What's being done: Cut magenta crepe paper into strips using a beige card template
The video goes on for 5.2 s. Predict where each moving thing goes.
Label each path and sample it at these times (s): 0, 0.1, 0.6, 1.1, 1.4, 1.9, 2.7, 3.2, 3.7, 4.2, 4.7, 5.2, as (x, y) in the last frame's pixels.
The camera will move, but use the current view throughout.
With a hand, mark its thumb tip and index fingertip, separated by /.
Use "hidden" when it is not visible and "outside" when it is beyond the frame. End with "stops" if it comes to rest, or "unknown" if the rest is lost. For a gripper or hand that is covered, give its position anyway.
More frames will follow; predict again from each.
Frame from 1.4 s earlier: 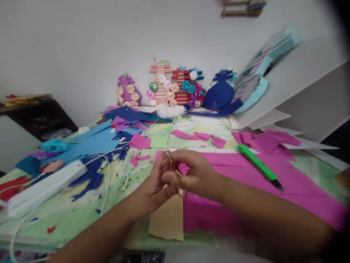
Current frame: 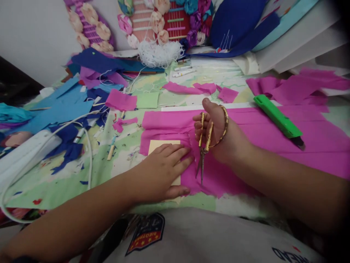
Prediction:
gold-handled scissors: (204, 148) (205, 149) (205, 152) (199, 162) (199, 164) (209, 158) (192, 125) (173, 121) (182, 122) (188, 125) (194, 117) (228, 131)
beige card template: (164, 168) (164, 168) (164, 168) (164, 168) (164, 168) (164, 168) (150, 180) (131, 172) stops
magenta crepe paper sheet: (243, 152) (243, 152) (243, 152) (243, 152) (243, 152) (243, 152) (243, 152) (243, 152) (243, 152) (243, 152) (243, 152) (244, 159)
left hand: (190, 193)/(193, 160) (190, 193)/(193, 160) (190, 193)/(193, 161) (190, 192)/(192, 161) (190, 192)/(192, 162) (191, 197)/(193, 163) (173, 181)/(164, 180) (195, 189)/(190, 150) (194, 186)/(190, 149) (194, 188)/(191, 150) (194, 205)/(193, 170) (173, 175)/(171, 176)
right hand: (204, 99)/(197, 118) (204, 98)/(197, 118) (206, 101)/(200, 120) (192, 115)/(188, 132) (194, 118)/(188, 134) (209, 102)/(201, 127) (178, 126)/(192, 113) (165, 125)/(172, 104) (175, 125)/(178, 109) (182, 132)/(183, 113) (185, 122)/(191, 110) (211, 134)/(216, 116)

